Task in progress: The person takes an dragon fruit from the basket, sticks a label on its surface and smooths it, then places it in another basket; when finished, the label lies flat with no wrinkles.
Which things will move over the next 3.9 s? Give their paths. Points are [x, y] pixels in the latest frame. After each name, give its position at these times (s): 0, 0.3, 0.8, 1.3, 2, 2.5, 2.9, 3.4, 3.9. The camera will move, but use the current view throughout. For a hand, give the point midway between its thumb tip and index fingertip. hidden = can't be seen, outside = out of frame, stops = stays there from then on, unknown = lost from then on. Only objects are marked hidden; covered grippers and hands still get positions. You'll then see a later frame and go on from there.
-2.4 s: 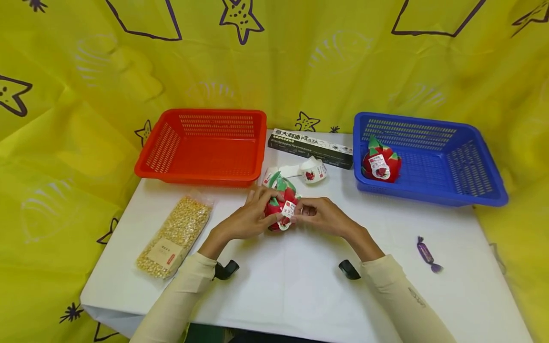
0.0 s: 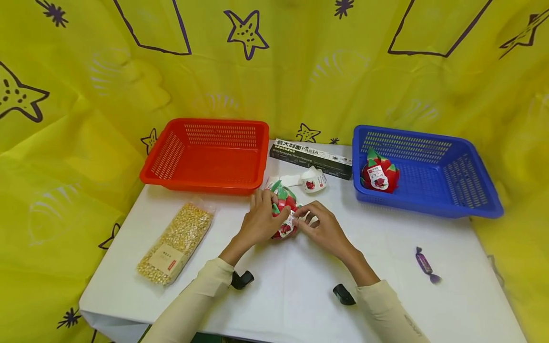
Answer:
red and green dragon fruit with a white label: [284, 214] [283, 214] [279, 213] [281, 213] [332, 179] [405, 150] [423, 168] [411, 177] [411, 178]
left hand: [287, 208] [286, 207] [262, 215] [264, 225] stops
right hand: [298, 220] [294, 215] [281, 206] [280, 203] [333, 169] [407, 142] [426, 158] [416, 173] [416, 175]

